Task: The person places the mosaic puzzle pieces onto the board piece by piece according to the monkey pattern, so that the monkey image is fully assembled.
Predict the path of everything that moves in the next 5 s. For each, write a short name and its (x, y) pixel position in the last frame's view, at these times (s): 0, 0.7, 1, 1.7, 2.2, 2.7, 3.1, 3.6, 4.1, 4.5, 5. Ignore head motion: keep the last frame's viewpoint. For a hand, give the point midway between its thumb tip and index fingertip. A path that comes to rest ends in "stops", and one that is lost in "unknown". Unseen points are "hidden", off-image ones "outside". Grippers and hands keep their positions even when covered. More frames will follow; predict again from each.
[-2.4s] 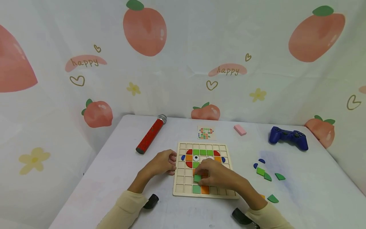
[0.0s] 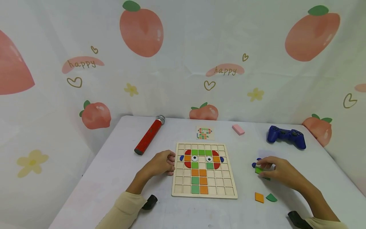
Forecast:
green quarter-circle tile: (267, 178) (267, 178) (267, 178) (265, 175) (254, 172) (231, 170) (218, 175) (213, 179) (211, 181) stops
right hand: (257, 171) (267, 177) (268, 178) (264, 177) (253, 176) (230, 174) (216, 178) (210, 181) (209, 183) (208, 183) (219, 174)

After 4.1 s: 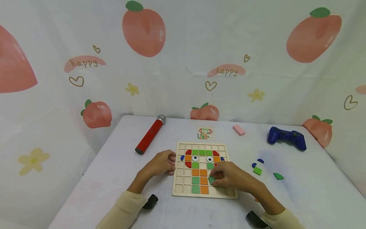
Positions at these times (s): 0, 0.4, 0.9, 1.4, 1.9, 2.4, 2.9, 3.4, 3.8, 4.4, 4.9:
lime green square tile: (257, 171) (257, 171) (257, 171) (257, 171) (257, 170) (257, 170) (257, 169) (256, 169) (251, 165) (230, 168) (211, 170)
right hand: (209, 183) (209, 183) (219, 174) (240, 166) (254, 170) (259, 171) (258, 171) (256, 171) (251, 167) (229, 170) (209, 173)

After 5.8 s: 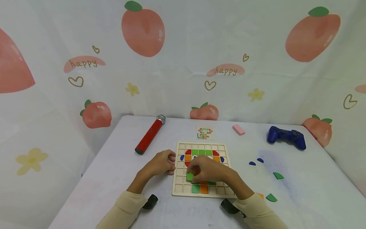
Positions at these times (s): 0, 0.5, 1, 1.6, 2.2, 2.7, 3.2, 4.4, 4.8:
green quarter-circle tile: (278, 176) (278, 176) (278, 176) (278, 176) hidden hidden (277, 175) (251, 166) (234, 164)
right hand: (187, 180) (184, 183) (186, 180) (211, 169) (245, 168) (269, 173) (276, 177) (250, 168) (233, 166)

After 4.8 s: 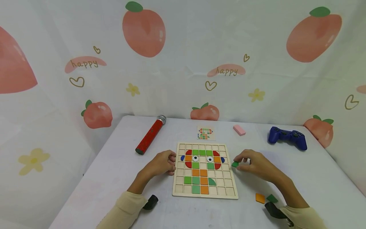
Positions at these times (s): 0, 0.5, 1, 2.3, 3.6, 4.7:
green quarter-circle tile: (235, 165) (217, 166) (205, 166) (188, 173) stops
right hand: (234, 167) (216, 168) (202, 169) (185, 175) (213, 174) (255, 194)

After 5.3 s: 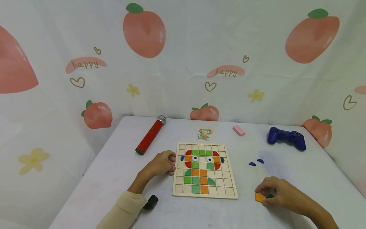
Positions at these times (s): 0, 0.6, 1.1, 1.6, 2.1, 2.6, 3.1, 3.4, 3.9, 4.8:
orange square tile: (259, 197) (253, 194) (232, 187) (210, 184) (193, 184) (188, 187) stops
right hand: (259, 200) (252, 196) (230, 190) (207, 188) (190, 188) (185, 190) (184, 192) (184, 192) (199, 186) (251, 189)

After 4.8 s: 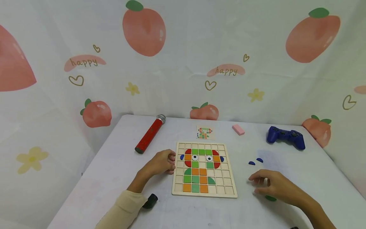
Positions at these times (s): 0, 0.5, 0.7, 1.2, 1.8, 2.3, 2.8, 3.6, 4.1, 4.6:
green quarter-circle tile: (271, 198) (271, 198) (269, 197) (271, 197) (270, 195) (250, 185) (224, 180) (193, 180) (182, 184) (178, 187)
right hand: (251, 189) (263, 194) (266, 195) (270, 198) (268, 197) (247, 189) (220, 183) (189, 184) (178, 189) (175, 190)

